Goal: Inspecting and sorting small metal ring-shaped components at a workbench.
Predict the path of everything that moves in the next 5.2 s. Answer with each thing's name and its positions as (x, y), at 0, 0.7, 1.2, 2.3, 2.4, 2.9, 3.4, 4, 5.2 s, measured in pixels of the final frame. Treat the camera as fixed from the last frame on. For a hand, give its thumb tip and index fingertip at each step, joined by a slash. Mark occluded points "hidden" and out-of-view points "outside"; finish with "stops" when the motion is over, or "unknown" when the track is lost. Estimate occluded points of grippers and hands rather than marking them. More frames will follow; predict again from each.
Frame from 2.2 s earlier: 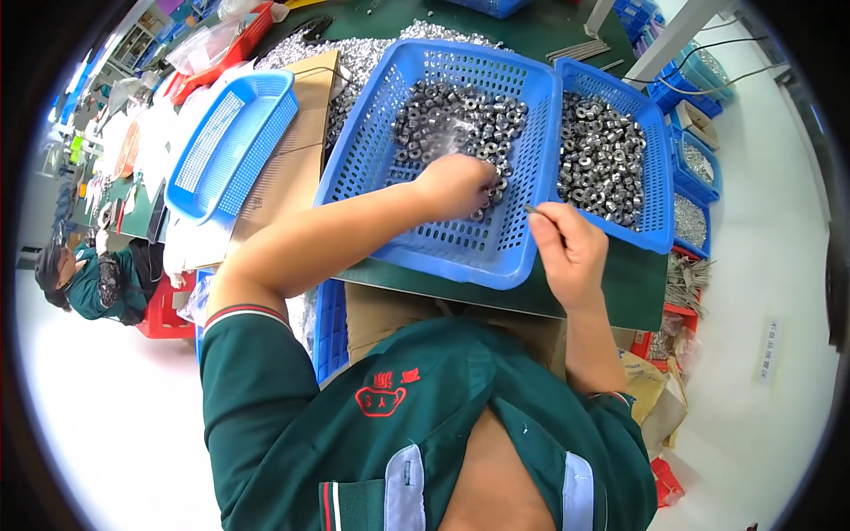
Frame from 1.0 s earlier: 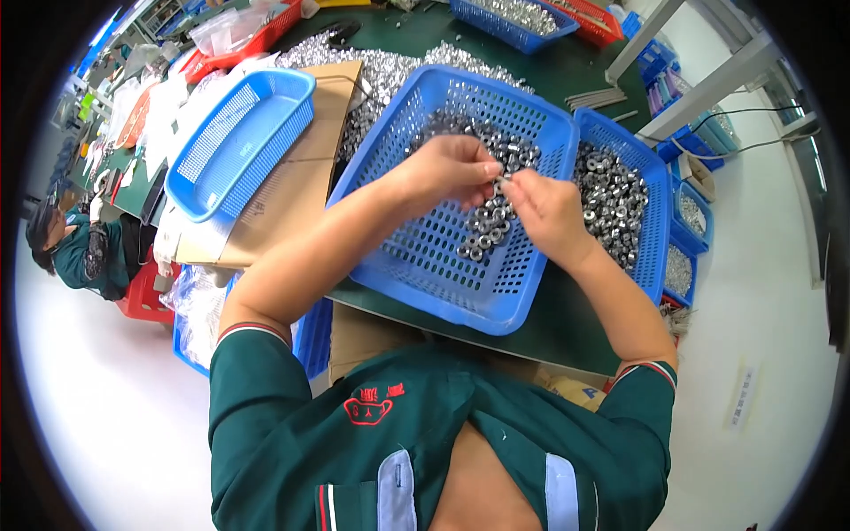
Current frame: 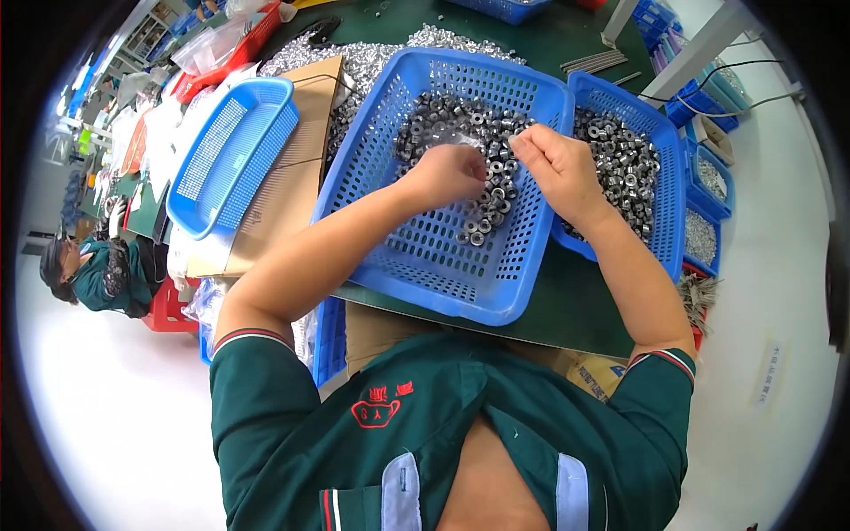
thin metal hand tool: (513, 139) (509, 139) (488, 158) (503, 147) (500, 146) (502, 140) (509, 135) (503, 153) (505, 134)
left hand: (478, 189)/(480, 182) (479, 186)/(477, 178) (476, 135)/(475, 141) (490, 195)/(492, 186) (486, 193)/(487, 185) (493, 125)/(498, 131) (491, 130)/(506, 133) (490, 134)/(492, 148) (466, 178)/(475, 172)
right hand: (515, 142)/(522, 149) (511, 143)/(523, 151) (498, 164)/(509, 169) (509, 149)/(518, 150) (510, 149)/(518, 150) (510, 146)/(523, 151) (514, 141)/(518, 142) (506, 161)/(523, 162) (508, 136)/(518, 148)

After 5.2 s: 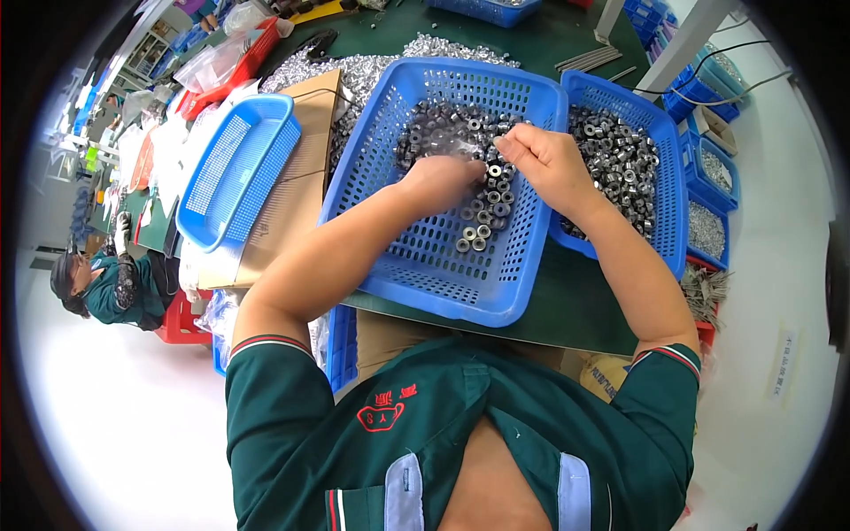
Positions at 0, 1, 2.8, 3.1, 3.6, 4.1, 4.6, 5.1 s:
thin metal hand tool: (498, 141) (494, 158) (504, 143) (489, 152) (488, 149) (465, 179) (474, 161) (484, 142)
left hand: (465, 187)/(474, 180) (475, 146)/(474, 151) (479, 140)/(491, 151) (476, 137)/(488, 151) (481, 134)/(484, 150) (610, 118)/(600, 118) (620, 137)/(631, 134) (456, 186)/(461, 175)
right hand: (500, 143)/(512, 154) (496, 166)/(513, 170) (510, 146)/(514, 147) (499, 162)/(507, 157) (490, 155)/(505, 163) (473, 180)/(489, 181) (468, 188)/(463, 165) (487, 145)/(500, 152)

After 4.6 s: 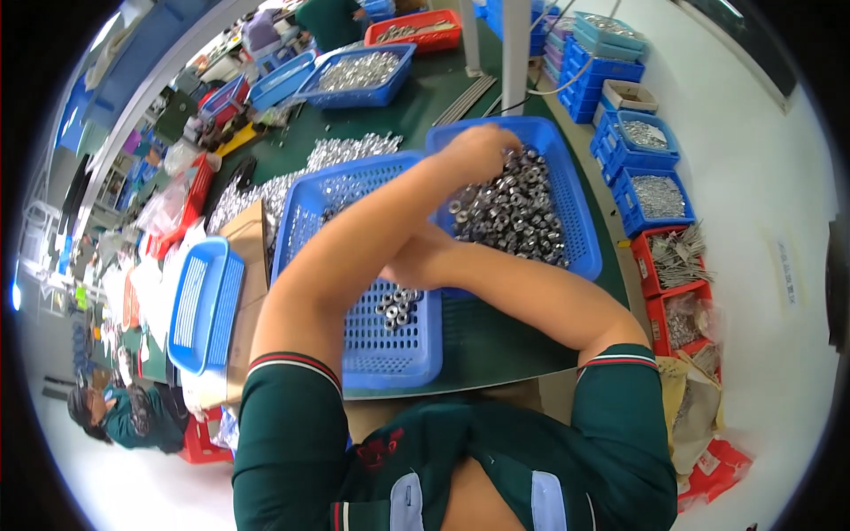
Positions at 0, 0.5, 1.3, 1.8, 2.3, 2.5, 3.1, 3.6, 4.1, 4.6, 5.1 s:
thin metal hand tool: (372, 245) (372, 226) (374, 239) (371, 239) (369, 248) (373, 248) (380, 229) (378, 240) (370, 248) (372, 249) (381, 223)
left hand: (504, 161)/(514, 153) (371, 270)/(373, 258) (381, 287)/(381, 280) (353, 237)/(370, 232) (360, 238)/(373, 243) (362, 240)/(375, 243) (352, 232)/(362, 229) (388, 296)/(387, 283) (358, 239)/(367, 243) (364, 237)/(366, 245) (371, 264)/(372, 259)
right hand: (374, 269)/(368, 251) (373, 230)/(390, 229) (378, 240)/(391, 235) (379, 238)/(386, 235) (379, 251)/(388, 248) (380, 253)/(387, 248) (380, 236)/(399, 249) (377, 244)/(392, 246) (377, 250)/(380, 244) (376, 254)/(389, 250) (380, 227)/(397, 239)

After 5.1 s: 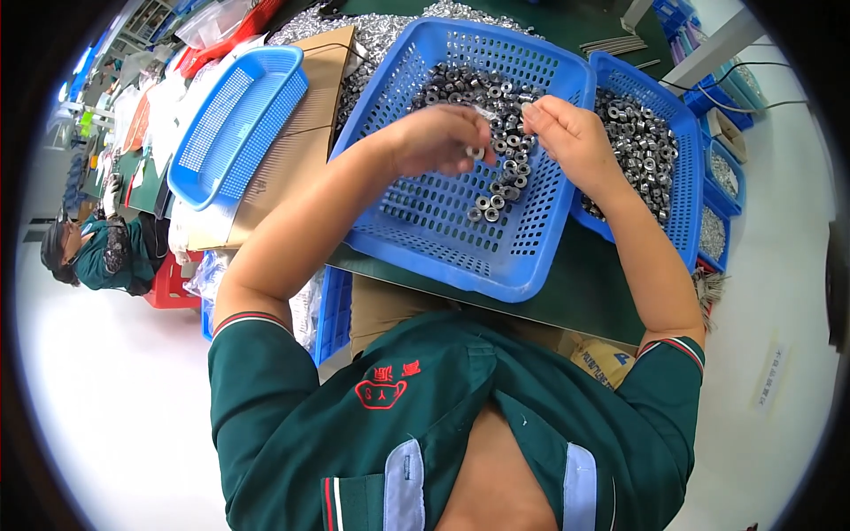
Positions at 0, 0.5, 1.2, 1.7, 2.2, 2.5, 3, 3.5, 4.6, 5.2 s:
thin metal hand tool: (525, 108) (514, 118) (503, 131) (504, 134) (522, 105) (523, 112) (514, 117) (513, 119) (501, 131) (505, 124)
left hand: (488, 144)/(489, 140) (474, 221)/(469, 201) (487, 120)/(491, 121) (493, 119)/(487, 129) (490, 111)/(494, 115) (484, 201)/(496, 195) (471, 198)/(482, 188) (469, 212)/(474, 191) (486, 117)/(494, 118) (492, 108)/(499, 117)
right hand: (526, 111)/(529, 133) (519, 123)/(529, 136) (511, 137)/(518, 138) (507, 144)/(526, 147) (523, 109)/(528, 137) (524, 114)/(528, 140) (518, 119)/(525, 141) (517, 123)/(522, 141) (508, 135)/(515, 143) (510, 132)/(524, 139)

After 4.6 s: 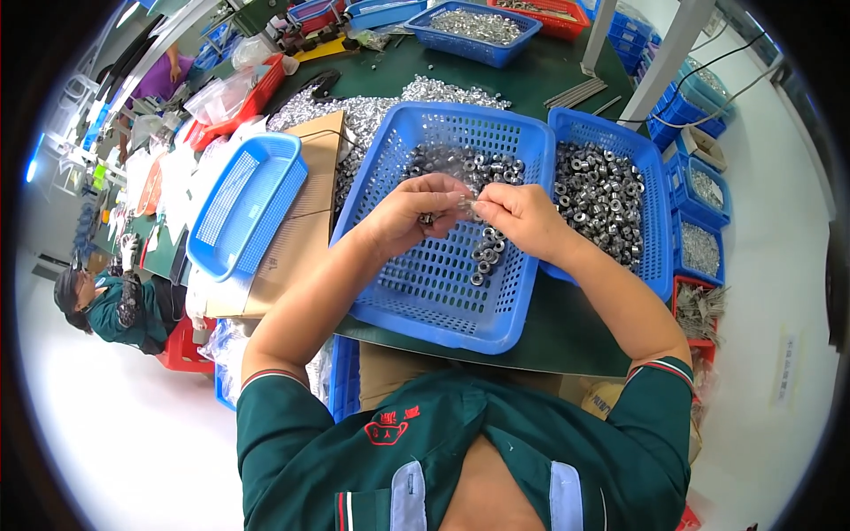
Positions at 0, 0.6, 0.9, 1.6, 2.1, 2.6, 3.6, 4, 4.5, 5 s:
thin metal hand tool: (473, 204) (475, 198) (488, 181) hidden hidden (479, 187) (479, 194) (478, 196) (491, 167) (485, 182)
small metal ring: (466, 203) (469, 196) (478, 182) hidden hidden hidden hidden hidden hidden hidden
left hand: (458, 194)/(465, 194) (462, 186)/(470, 192) (470, 178)/(477, 176) (585, 151)/(586, 144) (464, 142)/(463, 132) (474, 258)/(472, 242) (465, 186)/(468, 193) (467, 183)/(471, 194) (463, 196)/(470, 196) (479, 265)/(464, 255)
right hand: (478, 207)/(487, 213) (479, 205)/(493, 209) (488, 181)/(494, 207) (466, 224)/(467, 214) (480, 183)/(490, 185) (481, 190)/(492, 191) (486, 199)/(493, 196) (481, 204)/(495, 207) (492, 172)/(500, 198) (486, 185)/(496, 200)

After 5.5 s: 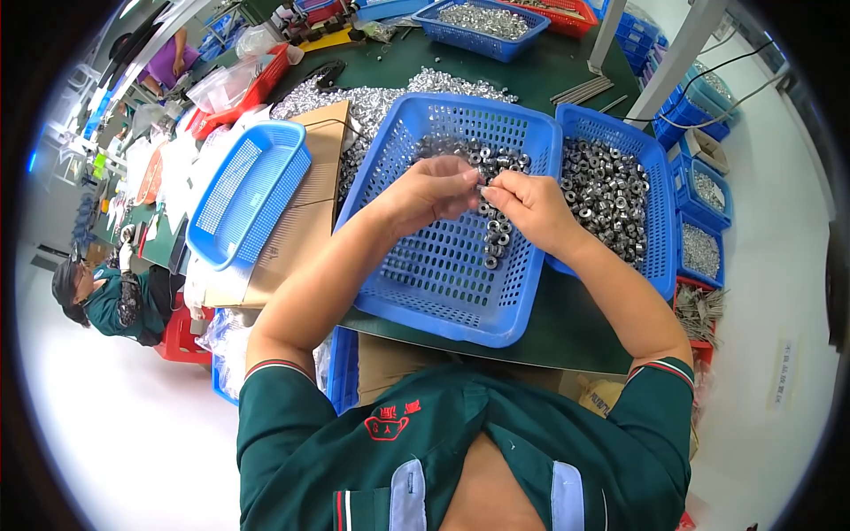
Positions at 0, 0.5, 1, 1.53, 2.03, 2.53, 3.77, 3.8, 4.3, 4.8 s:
thin metal hand tool: (483, 190) (484, 200) (503, 157) (497, 170) (493, 180) (486, 193) hidden hidden (488, 176) (485, 181)
left hand: (471, 172)/(475, 180) (477, 181)/(474, 192) (481, 192)/(480, 190) (487, 221)/(482, 221) (465, 162)/(477, 168) (476, 176)/(473, 183) (617, 199)/(624, 190) (618, 193)/(625, 184) (473, 226)/(479, 218) (482, 196)/(488, 191)
right hand: (487, 195)/(495, 198) (488, 207)/(501, 209) (503, 161)/(509, 180) (499, 175)/(506, 186) (496, 182)/(505, 190) (489, 201)/(501, 201) (477, 217)/(467, 197) (478, 215)/(469, 195) (490, 178)/(499, 186) (491, 186)/(489, 189)

